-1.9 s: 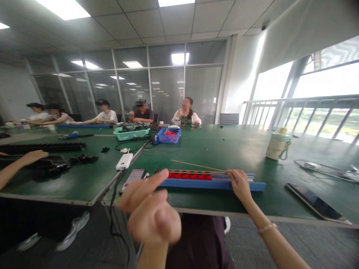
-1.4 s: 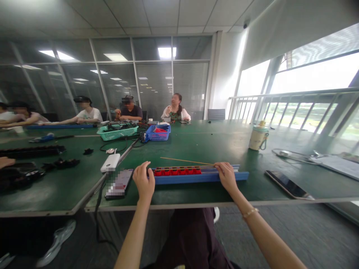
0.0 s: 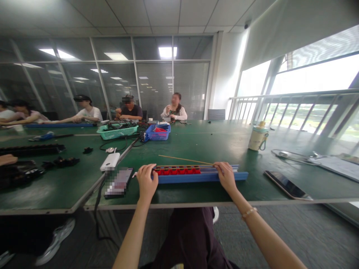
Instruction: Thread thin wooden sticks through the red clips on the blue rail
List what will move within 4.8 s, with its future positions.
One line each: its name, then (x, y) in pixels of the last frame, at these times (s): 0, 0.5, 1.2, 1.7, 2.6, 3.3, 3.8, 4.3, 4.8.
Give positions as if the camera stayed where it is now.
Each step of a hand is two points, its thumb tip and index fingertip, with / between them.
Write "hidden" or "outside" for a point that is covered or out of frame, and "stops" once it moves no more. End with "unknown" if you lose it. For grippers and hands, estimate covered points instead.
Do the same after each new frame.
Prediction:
right hand: (216, 166)/(213, 166) (215, 166)/(212, 166) (218, 166)/(213, 164) (212, 163)/(207, 161) (212, 164)/(208, 163) (212, 163)/(208, 162) (222, 162)/(220, 164) (220, 162)/(219, 166) (223, 162)/(222, 166)

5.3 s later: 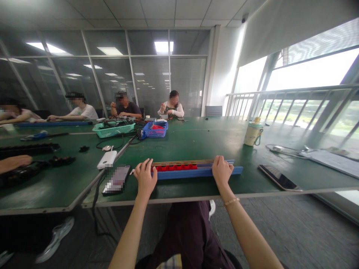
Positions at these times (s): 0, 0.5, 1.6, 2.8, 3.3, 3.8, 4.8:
thin wooden stick: (183, 161) (183, 160) (185, 159) (192, 156) (192, 156) (189, 159) (188, 159)
right hand: (218, 157)/(217, 161) (216, 158)/(214, 159) (214, 158)/(212, 157) (215, 154)/(213, 155) (214, 154)/(213, 156) (217, 159)/(211, 160) (210, 157)/(209, 161)

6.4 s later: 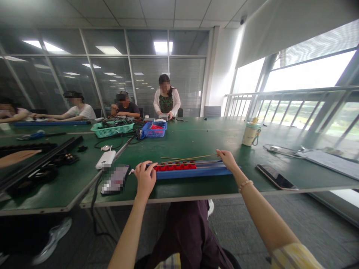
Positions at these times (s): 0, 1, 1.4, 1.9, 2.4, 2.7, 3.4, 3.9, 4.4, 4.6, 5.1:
right hand: (216, 149)/(217, 157) (210, 154)/(213, 157) (212, 156)/(212, 155) (213, 160)/(209, 162) (215, 159)/(209, 161) (213, 155)/(210, 156) (211, 161)/(210, 163) (210, 161)/(211, 163) (213, 155)/(214, 161) stops

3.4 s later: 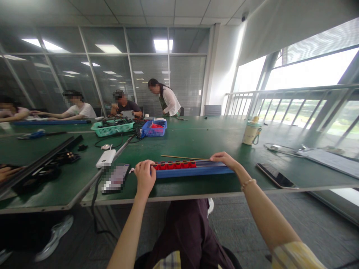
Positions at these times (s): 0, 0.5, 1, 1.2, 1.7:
right hand: (211, 160)/(210, 162) (211, 159)/(211, 162) (213, 154)/(215, 160) stops

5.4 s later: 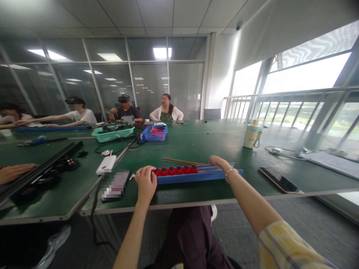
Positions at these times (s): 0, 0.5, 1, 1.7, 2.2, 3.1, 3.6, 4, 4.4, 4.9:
thin wooden stick: (188, 163) (188, 163) (188, 163) (187, 161) (188, 158) (187, 162) (188, 161) (188, 159) (188, 157) (193, 152)

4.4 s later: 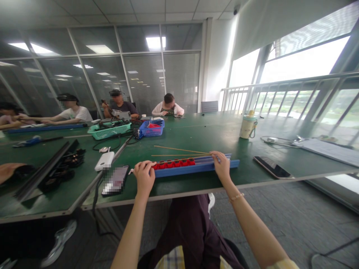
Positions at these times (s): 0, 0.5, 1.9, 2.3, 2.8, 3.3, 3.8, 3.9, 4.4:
thin wooden stick: (184, 150) (189, 144) (184, 153) (186, 149) (181, 159) stops
left hand: (151, 167)/(156, 165) (151, 168)/(156, 165) (151, 168)/(155, 163) (150, 168)/(154, 162) (149, 167)/(149, 160) (149, 168)/(152, 161) stops

